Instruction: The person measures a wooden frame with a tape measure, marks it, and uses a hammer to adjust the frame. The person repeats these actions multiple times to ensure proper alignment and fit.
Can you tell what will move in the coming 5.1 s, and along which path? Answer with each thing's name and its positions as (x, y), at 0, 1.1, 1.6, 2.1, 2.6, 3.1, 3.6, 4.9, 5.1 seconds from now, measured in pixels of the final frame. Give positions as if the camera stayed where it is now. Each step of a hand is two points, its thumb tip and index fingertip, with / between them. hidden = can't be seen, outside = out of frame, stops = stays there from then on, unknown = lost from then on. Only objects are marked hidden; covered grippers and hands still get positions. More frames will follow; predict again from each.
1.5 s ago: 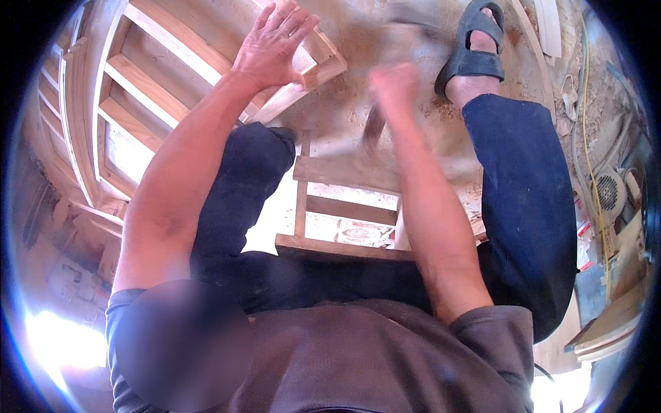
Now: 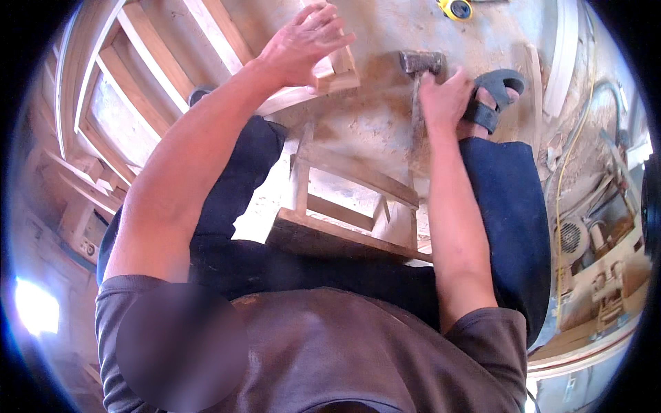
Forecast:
wooden ladder-like frame: (165, 52) (169, 71) stops
yellow tape measure: (456, 8) (278, 94) (411, 209) (291, 69) (183, 69) (163, 74) (198, 35) (399, 89) (400, 88)
left hand: (317, 81)/(357, 38) (240, 150)/(248, 94) (75, 260)/(73, 256) unknown
right hand: (427, 75)/(454, 68) (260, 132)/(264, 65) (435, 102)/(435, 95) (251, 73)/(259, 76) (164, 81)/(166, 82) (147, 91)/(149, 90) (176, 52)/(180, 49) (381, 77)/(387, 78) (384, 75)/(390, 78)

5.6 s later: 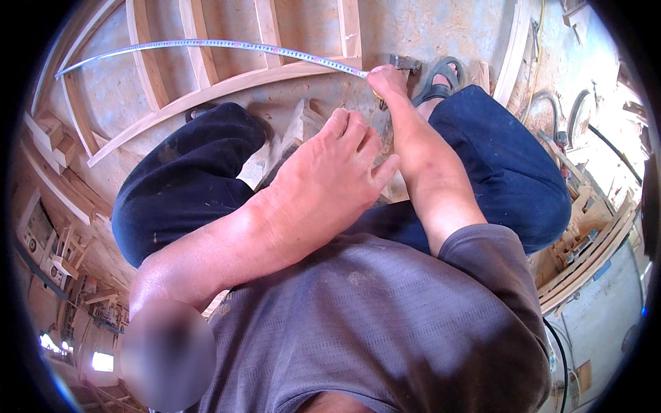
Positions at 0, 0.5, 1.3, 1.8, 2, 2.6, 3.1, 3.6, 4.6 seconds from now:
yellow tape measure: (377, 89) (376, 84) (278, 54) (247, 62) (253, 58) (271, 40) (276, 25) (274, 19) (274, 8)
left hand: (358, 174)/(382, 152) (352, 174)/(373, 147) (215, 51)/(208, 21) (220, 6)/outside (186, 26)/(179, 6) (237, 1)/outside outside outside outside
right hand: (370, 76)/(372, 76) (366, 69)/(371, 72) (273, 59)/(279, 60) (233, 74)/(244, 75) (238, 66)/(248, 67) (260, 46)/(269, 49) (263, 32)/(273, 33) (253, 23)/(264, 24) (248, 14)/(261, 15)

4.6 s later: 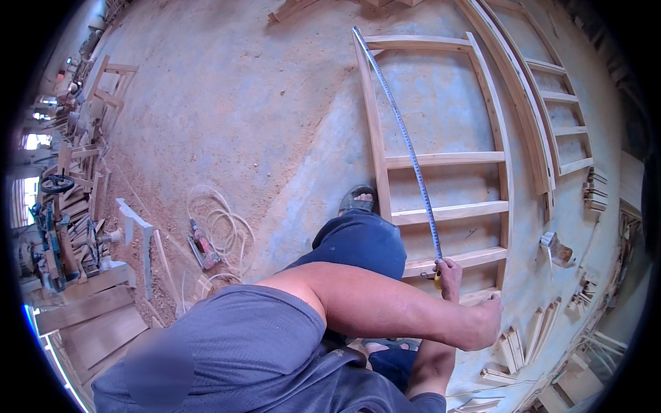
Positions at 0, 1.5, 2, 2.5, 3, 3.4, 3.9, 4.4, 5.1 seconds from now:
yellow tape measure: (439, 278) (458, 273) (487, 302) (504, 313) (505, 304) (505, 303) (505, 303) (500, 309) (457, 343)
left hand: (476, 331)/(480, 324) (468, 330)/(470, 326) (444, 315)/(462, 314) (430, 270)/(448, 245) (424, 266)/(445, 243) (423, 265)/(444, 243) (422, 264)/(444, 242) (423, 263)/(444, 242) (426, 267)/(448, 247)
right hand: (439, 261)/(435, 266) (459, 259)/(455, 263) (486, 293)/(483, 296) (503, 307)/(501, 307) (504, 299)/(501, 298) (504, 297)/(501, 298) (503, 297)/(501, 297) (500, 295)/(498, 290) (461, 332)/(460, 334)

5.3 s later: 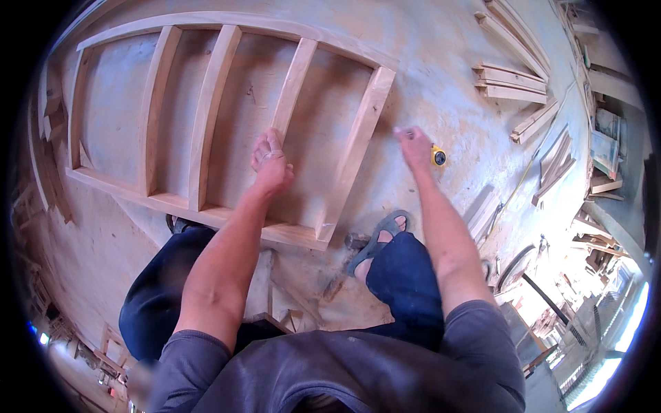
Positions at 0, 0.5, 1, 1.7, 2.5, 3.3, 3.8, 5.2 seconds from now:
wooden ladder-like frame: (207, 116) (208, 117) (207, 116) (214, 113) hidden hidden hidden (82, 144)
left hand: (285, 166)/(267, 128) (281, 165)/(268, 128) (255, 204)/(241, 184) (222, 208)/(216, 212) unknown
right hand: (398, 134)/(406, 135) (346, 156)/(368, 149) (344, 153)/(363, 148) (347, 154)/(370, 147) unknown

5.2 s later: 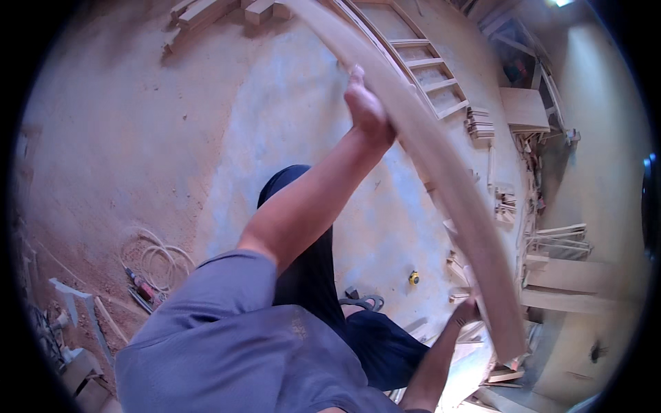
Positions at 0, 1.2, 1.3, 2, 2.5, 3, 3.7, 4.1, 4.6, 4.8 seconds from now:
wooden ladder-like frame: (434, 160) (351, 165) (356, 161) stops
yellow tape measure: (414, 278) (414, 278) (414, 278) (392, 269) (429, 256) (400, 253) (387, 319) (360, 233) (356, 162) (355, 157)
left hand: (360, 72)/(380, 70) (307, 169)/(299, 174) (315, 172)/(302, 173) (410, 231)/(409, 220) (427, 245)/(425, 246) (410, 247)/(421, 243) (367, 78)/(351, 74) (449, 191)/(461, 159) (438, 178)/(451, 145) (435, 172)/(448, 140)
right hand: (479, 289)/(492, 291) (376, 253)/(375, 252) (388, 253)/(389, 255) (385, 270)/(393, 266) (426, 249)/(429, 239) (403, 254)/(407, 241) (368, 331)/(364, 328) (359, 226)/(354, 229) (352, 155)/(349, 156) (351, 150)/(348, 151)

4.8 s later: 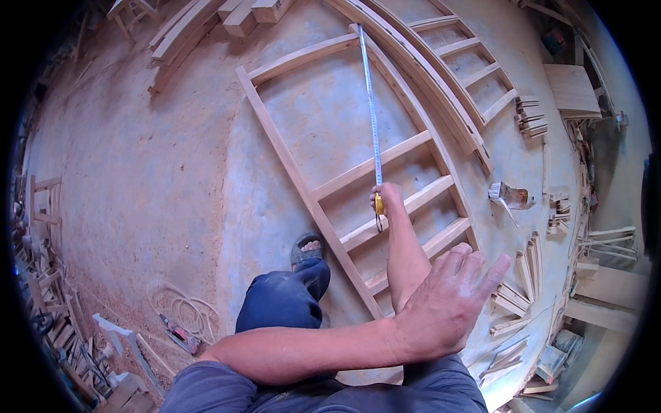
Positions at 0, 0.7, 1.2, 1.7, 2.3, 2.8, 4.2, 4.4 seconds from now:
yellow tape measure: (379, 203) (384, 202) (389, 200) (379, 283) (380, 347) (380, 342) hidden (379, 358)
left hand: (468, 305)/(501, 253) (472, 304)/(499, 250) (473, 304)/(499, 249) (443, 368)/(457, 355) (383, 396)/(396, 394) (383, 393)/(393, 393) (398, 389)/(416, 392) (388, 396)/(410, 393)
right hand: (377, 186)/(372, 189) (383, 185)/(379, 187) (387, 184)/(384, 186) (383, 266)/(381, 269) (378, 340)/(374, 341) (377, 335)/(374, 336) (382, 332)/(378, 328) (377, 336)/(375, 331)

